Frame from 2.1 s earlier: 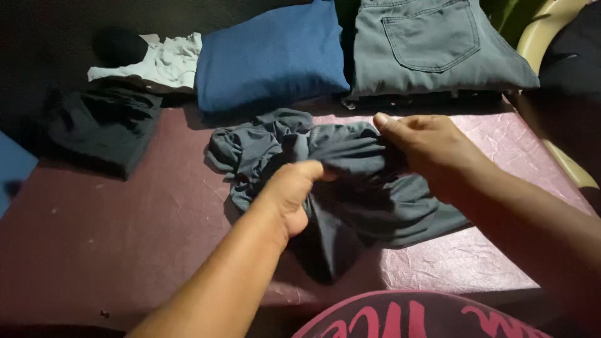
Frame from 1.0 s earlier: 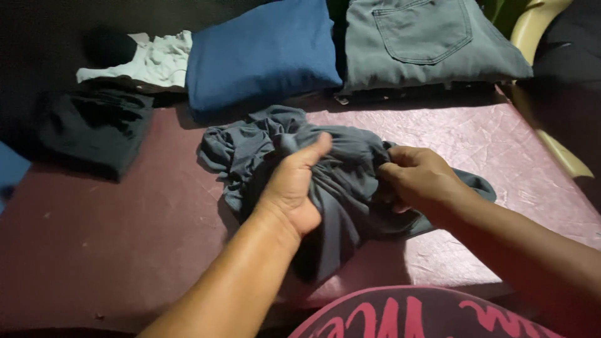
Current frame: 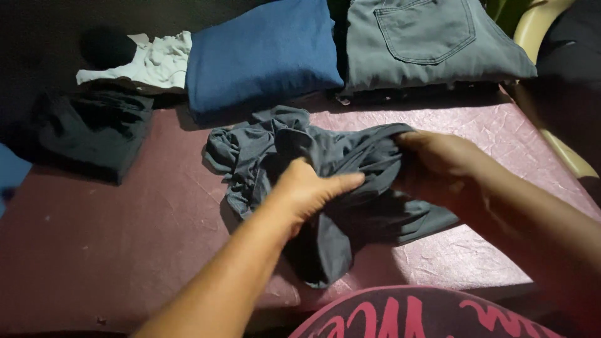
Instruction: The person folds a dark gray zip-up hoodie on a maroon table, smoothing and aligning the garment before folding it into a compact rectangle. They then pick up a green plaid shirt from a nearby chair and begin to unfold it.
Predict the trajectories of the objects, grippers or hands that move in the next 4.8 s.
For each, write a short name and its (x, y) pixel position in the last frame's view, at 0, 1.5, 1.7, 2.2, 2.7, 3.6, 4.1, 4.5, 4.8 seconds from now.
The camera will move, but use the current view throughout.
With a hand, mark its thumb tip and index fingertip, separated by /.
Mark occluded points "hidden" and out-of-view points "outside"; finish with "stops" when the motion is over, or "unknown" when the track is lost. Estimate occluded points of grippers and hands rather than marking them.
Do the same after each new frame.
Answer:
dark gray zip-up hoodie: (336, 192) (335, 190) (337, 189) (339, 188) (339, 189) (343, 188) (342, 189) (345, 184) (349, 194)
left hand: (357, 175)/(351, 173) (324, 147)/(343, 149) (334, 136)/(361, 143) (349, 137)/(374, 146) (341, 146)/(356, 145) (337, 140)/(370, 148) (327, 134)/(345, 136) (321, 134)/(283, 117) (375, 126)/(363, 126)
right hand: (398, 134)/(373, 139) (374, 152)/(370, 154) (383, 146)/(369, 146) (373, 149)/(360, 162) (382, 163)/(368, 156) (369, 160)/(368, 155) (408, 122)/(402, 135) (443, 104)/(434, 107) (406, 115)/(399, 130)

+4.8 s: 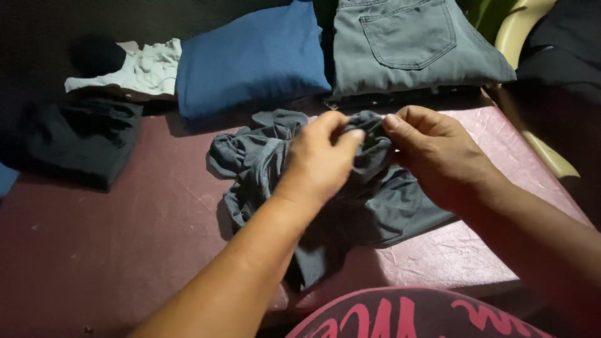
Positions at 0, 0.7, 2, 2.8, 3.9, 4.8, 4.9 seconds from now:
dark gray zip-up hoodie: (340, 195) (343, 200) (301, 184) (320, 184) (349, 167) (359, 169) (358, 166)
left hand: (364, 129)/(353, 130) (367, 146)/(364, 156) (393, 153)/(394, 152) (250, 128)/(231, 102) (288, 185)/(285, 181) (277, 188)/(273, 168) (267, 185)/(262, 168)
right hand: (393, 118)/(387, 132) (376, 155)/(382, 149) (382, 173)/(366, 183) (383, 235)/(390, 177) (391, 207)/(386, 199) (333, 204)/(329, 190) (335, 206)/(336, 196)

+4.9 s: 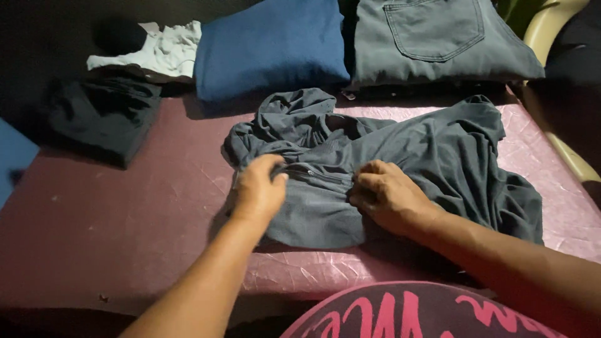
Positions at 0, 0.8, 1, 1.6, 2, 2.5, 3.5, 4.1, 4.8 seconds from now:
dark gray zip-up hoodie: (380, 161) (383, 163) (381, 160) (366, 172) (372, 182) (338, 175) (291, 192) (281, 146) (319, 192)
left hand: (284, 176)/(280, 159) (320, 175)/(307, 176) (321, 175)/(314, 177) (304, 168)/(295, 175) (278, 156)/(259, 163) (178, 127)/(160, 124) (219, 166)/(212, 165) (167, 156)/(148, 138) (237, 162)/(238, 169)
right hand: (354, 201)/(355, 191) (354, 205)/(358, 192) (352, 195)/(355, 172) (365, 186)/(369, 179) (399, 183)/(408, 166) (428, 162)/(429, 151) (357, 191)/(348, 181) (401, 139)/(407, 121) (419, 210)/(423, 212)

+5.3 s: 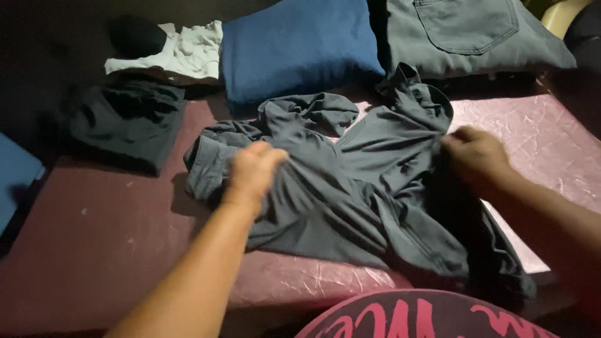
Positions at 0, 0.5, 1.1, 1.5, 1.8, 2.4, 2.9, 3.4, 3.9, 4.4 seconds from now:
dark gray zip-up hoodie: (343, 183) (365, 199) (366, 213) (351, 216) (316, 214) (263, 202) (296, 210) (335, 188) (340, 196) (325, 187)
left hand: (285, 160)/(278, 154) (197, 221)/(200, 227) (216, 232)/(217, 225) (233, 186)/(223, 168) (260, 171)/(245, 170) (111, 189)/(91, 172) (312, 155)/(314, 146) (493, 194)/(477, 176) (444, 222)/(422, 203) (533, 206)/(503, 189)

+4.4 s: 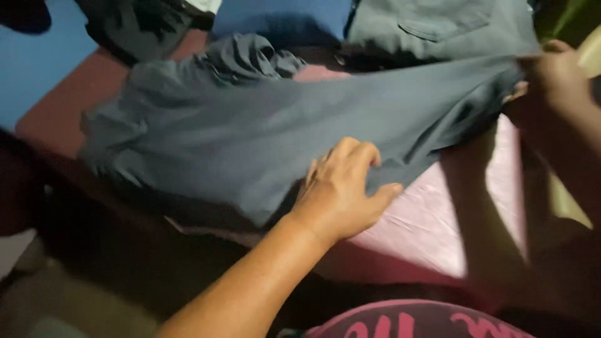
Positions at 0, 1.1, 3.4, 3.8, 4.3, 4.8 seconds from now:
dark gray zip-up hoodie: (277, 136) (295, 130) (292, 146) (295, 152) (317, 158) (328, 154)
left hand: (389, 189)/(373, 167) (298, 110)/(292, 117) (306, 225)/(296, 232) (378, 247)/(346, 236) (395, 260)/(386, 257) (350, 188)/(336, 180)
right hand: (530, 68)/(537, 58) (363, 183)/(347, 154) (447, 90)/(449, 80) (470, 93)/(485, 84) (497, 81)/(498, 81) (456, 122)/(449, 105)

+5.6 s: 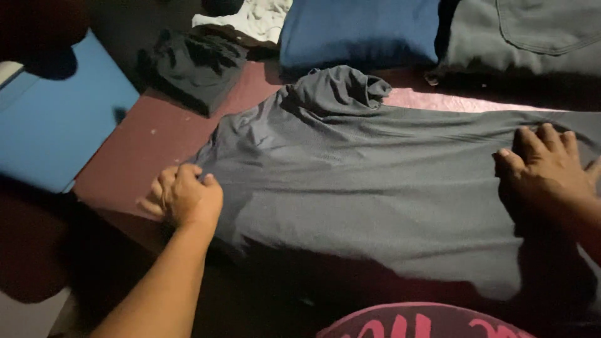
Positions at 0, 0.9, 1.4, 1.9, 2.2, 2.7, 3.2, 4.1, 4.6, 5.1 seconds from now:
dark gray zip-up hoodie: (371, 192) (377, 192) (355, 185) (349, 168) (338, 155) (351, 166) (351, 164) (385, 164) (391, 182) (380, 133)
left hand: (208, 180)/(197, 174) (235, 114)/(228, 93) (210, 65)/(205, 61) (217, 81)/(207, 79) (272, 123)/(271, 91) (267, 109)/(257, 92) (301, 178)/(300, 151) (259, 219)/(242, 221) (190, 243)/(194, 240) (130, 46)/(144, 53)
right hand: (504, 154)/(528, 130) outside unknown

